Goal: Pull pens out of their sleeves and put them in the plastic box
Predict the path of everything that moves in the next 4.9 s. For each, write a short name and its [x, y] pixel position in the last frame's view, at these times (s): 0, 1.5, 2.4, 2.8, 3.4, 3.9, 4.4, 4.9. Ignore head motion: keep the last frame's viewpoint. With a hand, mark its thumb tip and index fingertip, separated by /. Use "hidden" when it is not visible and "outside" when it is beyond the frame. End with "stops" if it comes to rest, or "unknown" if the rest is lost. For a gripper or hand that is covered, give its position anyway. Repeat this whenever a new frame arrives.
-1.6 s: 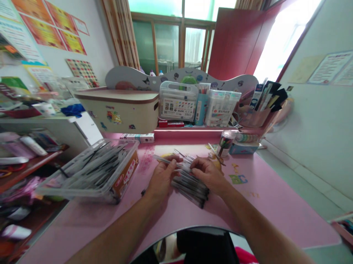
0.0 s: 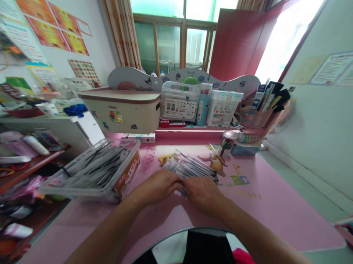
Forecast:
translucent gel pen: hidden [175, 161] [175, 162] [176, 162] [174, 160] [167, 156] [173, 170] [181, 182]
thin black pen refill: hidden hidden hidden hidden hidden [188, 163] [181, 171] [182, 191]
left hand: [182, 185]/[183, 193] [180, 161]/[179, 158] [180, 162]/[180, 159] [181, 163]/[180, 160] [177, 159]/[176, 158] [164, 153]/[166, 154] [178, 161]/[179, 162] [189, 182]/[189, 168]
right hand: [185, 189]/[184, 188] [194, 163]/[193, 168] [195, 161]/[196, 172] [195, 162]/[196, 172] [195, 167]/[199, 165] [198, 165]/[204, 170] [189, 172]/[195, 176] [198, 170]/[199, 161]

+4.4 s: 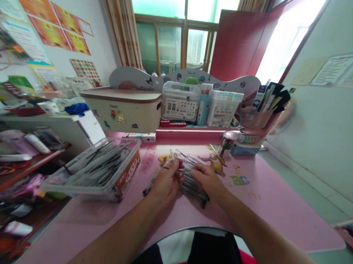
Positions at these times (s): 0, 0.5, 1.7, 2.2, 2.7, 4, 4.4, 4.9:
translucent gel pen: [173, 169] [180, 182] [140, 135] [132, 133] [120, 126] hidden hidden hidden
thin black pen refill: [181, 171] [182, 191] hidden hidden hidden hidden [100, 173] [100, 173]
left hand: [178, 161]/[179, 162] [189, 182]/[189, 168] [146, 149]/[150, 145] [135, 140]/[139, 138] [124, 127]/[125, 134] [117, 157]/[123, 151] [190, 189]/[198, 192] [189, 172]/[190, 167]
right hand: [189, 172]/[194, 176] [198, 170]/[198, 161] [200, 170]/[196, 160] [197, 174]/[191, 165] [196, 176]/[189, 168] [211, 158]/[208, 155] [211, 165]/[208, 167] [208, 161]/[206, 162]

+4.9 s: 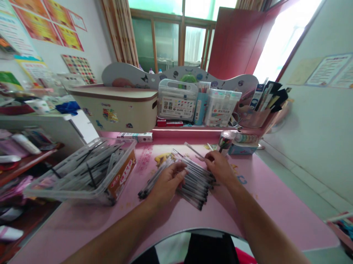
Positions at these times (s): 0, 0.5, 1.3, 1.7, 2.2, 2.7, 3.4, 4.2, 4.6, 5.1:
translucent gel pen: [197, 153] [176, 177] [178, 180] [179, 178] [173, 163] [175, 166] [172, 164] stops
left hand: [187, 172]/[188, 167] [180, 167]/[182, 173] [179, 182]/[182, 186] [177, 182]/[180, 184] [178, 165]/[181, 165] [178, 162]/[180, 164] [175, 161]/[179, 163] stops
right hand: [206, 161]/[204, 162] [192, 172]/[188, 165] [186, 183]/[185, 183] [185, 183]/[184, 183] [195, 165]/[193, 158] [190, 165]/[193, 179] [191, 166]/[193, 173] [192, 164]/[194, 174] [191, 163]/[194, 174] [191, 168]/[195, 170]

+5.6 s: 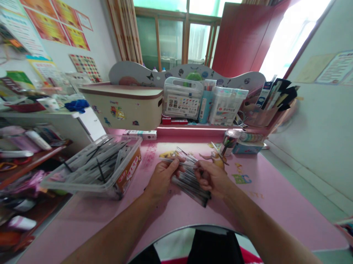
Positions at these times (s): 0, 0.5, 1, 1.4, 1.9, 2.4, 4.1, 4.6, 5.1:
translucent gel pen: [173, 161] [167, 166] [178, 177] [185, 186] [184, 186] [168, 162] [119, 116] hidden hidden
thin black pen refill: [191, 166] [198, 149] [179, 179] [184, 197] [182, 195] [163, 161] [114, 120] hidden hidden
left hand: [180, 159]/[183, 162] [169, 158]/[169, 153] [179, 165]/[181, 163] [190, 179]/[190, 165] [189, 178]/[189, 167] [175, 161]/[176, 155] [128, 121]/[127, 128] [133, 137]/[132, 137] [124, 158]/[126, 150]
right hand: [198, 164]/[198, 169] [207, 156]/[211, 164] [207, 162]/[206, 160] [193, 173]/[189, 165] [193, 178]/[182, 162] [203, 165]/[202, 154] [197, 174]/[191, 167] [196, 175]/[190, 167] [206, 159]/[204, 153]

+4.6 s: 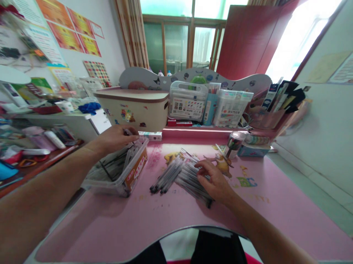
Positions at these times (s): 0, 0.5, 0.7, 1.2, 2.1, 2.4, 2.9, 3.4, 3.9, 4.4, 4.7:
translucent gel pen: hidden hidden hidden hidden [189, 158] [187, 180] [189, 164] [190, 166] [188, 165] [188, 190] [185, 195]
left hand: [141, 138]/[139, 138] [132, 157]/[134, 150] [124, 155]/[129, 154] [146, 153]/[151, 153] [193, 162]/[193, 163] [194, 168]/[194, 175] [196, 165]/[195, 159] [193, 164]/[194, 169] [192, 161]/[191, 166] [200, 174]/[200, 182] [202, 178]/[197, 188]
right hand: [200, 176]/[194, 169] [210, 161]/[208, 155] [214, 158]/[211, 154] [214, 167]/[209, 167] [198, 172]/[198, 172] [205, 167]/[201, 152] [198, 171]/[193, 173] [195, 172]/[187, 173] [195, 172]/[189, 168] [207, 158]/[208, 173] [199, 165]/[207, 177]

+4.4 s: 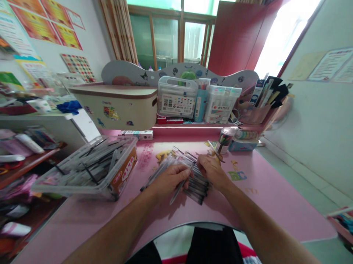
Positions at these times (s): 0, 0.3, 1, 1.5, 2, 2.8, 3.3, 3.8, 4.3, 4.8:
translucent gel pen: [180, 188] [177, 193] [184, 167] [178, 160] [177, 160] [177, 160] [173, 158] [161, 161] [171, 168] [182, 178]
thin black pen refill: hidden hidden hidden hidden hidden hidden [190, 162] [197, 143] [171, 164] [182, 182]
left hand: [192, 171]/[192, 179] [193, 175]/[190, 185] [187, 168]/[189, 159] [181, 158]/[182, 157] [180, 158]/[182, 157] [179, 157]/[180, 156] [177, 155]/[179, 156] [157, 150]/[158, 151] [172, 157]/[174, 159] [187, 173]/[187, 165]
right hand: [198, 155]/[200, 169] [191, 163]/[199, 173] [199, 153]/[204, 165] [197, 156]/[197, 162] [195, 159]/[199, 167] [195, 158]/[197, 168] [197, 161]/[196, 163] [206, 151]/[211, 157] [206, 147]/[197, 155] [208, 153]/[186, 155]

